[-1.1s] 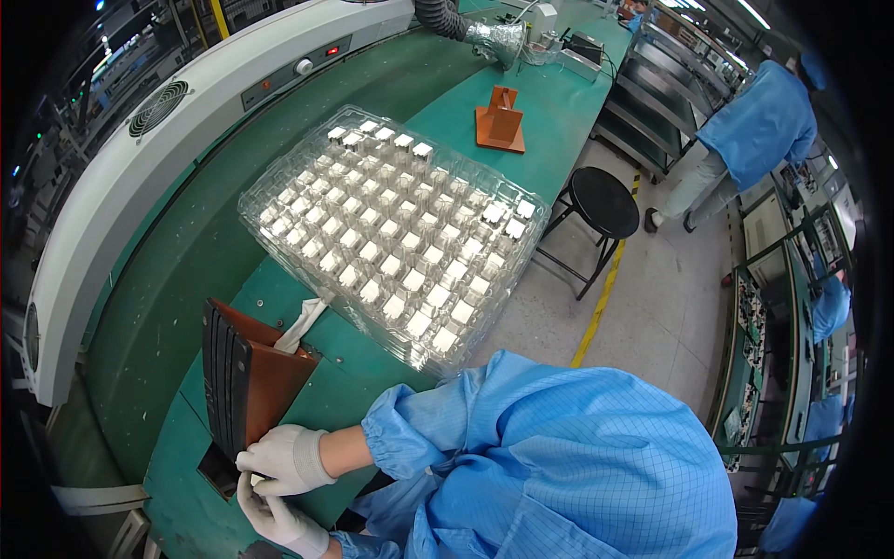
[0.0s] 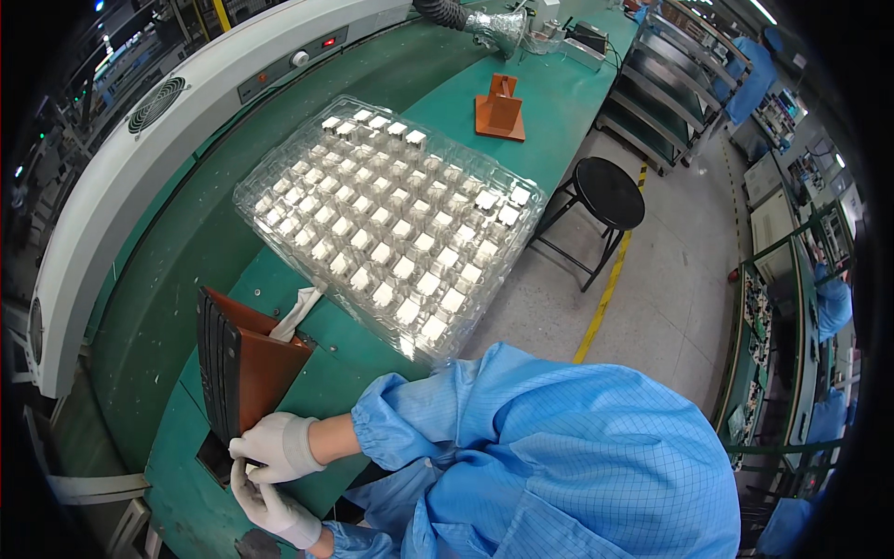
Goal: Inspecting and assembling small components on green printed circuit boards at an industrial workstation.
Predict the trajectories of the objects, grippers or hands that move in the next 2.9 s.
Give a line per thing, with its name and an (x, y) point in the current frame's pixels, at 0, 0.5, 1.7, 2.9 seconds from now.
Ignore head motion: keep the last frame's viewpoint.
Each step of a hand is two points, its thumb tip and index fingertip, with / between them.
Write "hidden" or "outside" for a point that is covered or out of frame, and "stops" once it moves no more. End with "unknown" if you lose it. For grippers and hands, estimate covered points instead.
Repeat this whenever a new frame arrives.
left hand: (258, 479)/(233, 460) (305, 544)/(285, 539) (477, 533)/(435, 537) (458, 542)/(437, 548)

